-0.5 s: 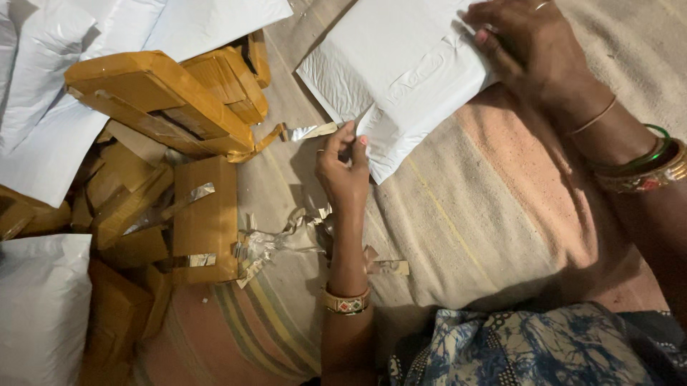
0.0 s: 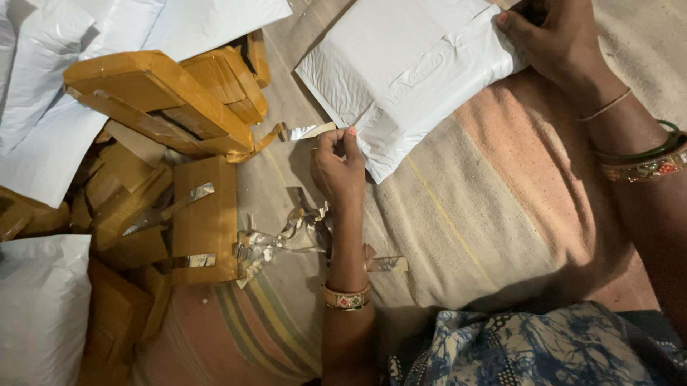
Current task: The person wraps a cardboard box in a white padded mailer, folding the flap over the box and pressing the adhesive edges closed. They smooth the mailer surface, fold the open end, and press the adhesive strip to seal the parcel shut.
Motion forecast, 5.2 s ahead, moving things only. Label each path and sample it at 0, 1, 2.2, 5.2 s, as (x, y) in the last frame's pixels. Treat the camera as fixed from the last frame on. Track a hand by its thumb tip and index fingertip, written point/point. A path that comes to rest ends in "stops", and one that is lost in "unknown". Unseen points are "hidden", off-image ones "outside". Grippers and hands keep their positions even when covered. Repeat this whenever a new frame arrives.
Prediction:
tangle of silver adhesive liner strips: (295, 229) (295, 229) (295, 229) (366, 130)
left hand: (354, 131)/(348, 140) (355, 139)/(348, 137) (355, 132)/(339, 121) (497, 104)/(492, 73)
right hand: (501, 15)/(501, 1) (498, 22)/(502, 10) (499, 17)/(492, 8) outside

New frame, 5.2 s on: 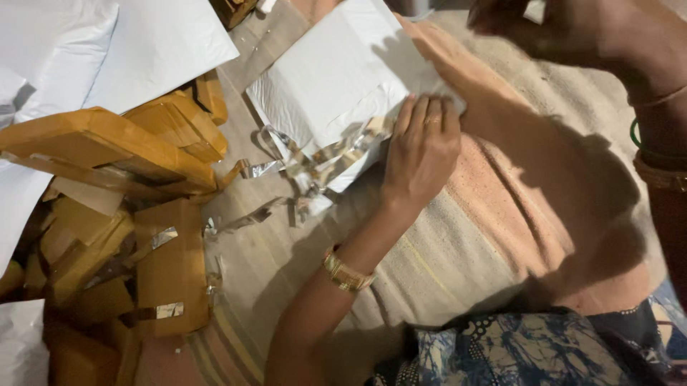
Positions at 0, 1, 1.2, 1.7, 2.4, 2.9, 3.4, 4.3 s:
white padded mailer parcel: (346, 96) (329, 106) (329, 105) (332, 102) (365, 91) (366, 96) (365, 91) (364, 91)
tangle of silver adhesive liner strips: (325, 163) (303, 167) (303, 167) (303, 167) (311, 165) (302, 171) (295, 171) (288, 169)
left hand: (449, 128)/(441, 99) (450, 170)/(438, 144) (450, 171)/(438, 145) (446, 171)/(452, 146) (410, 150)/(404, 128) (241, 161)/(213, 157) (313, 160)/(291, 140) (355, 164)/(313, 143)
right hand: (486, 37)/(477, 25) (411, 101)/(417, 89) (414, 113)/(421, 10) (417, 106)/(418, 95) (440, 31)/(453, 54) (415, 45)/(434, 56) (420, 64)/(435, 72) (426, 50)/(438, 8)

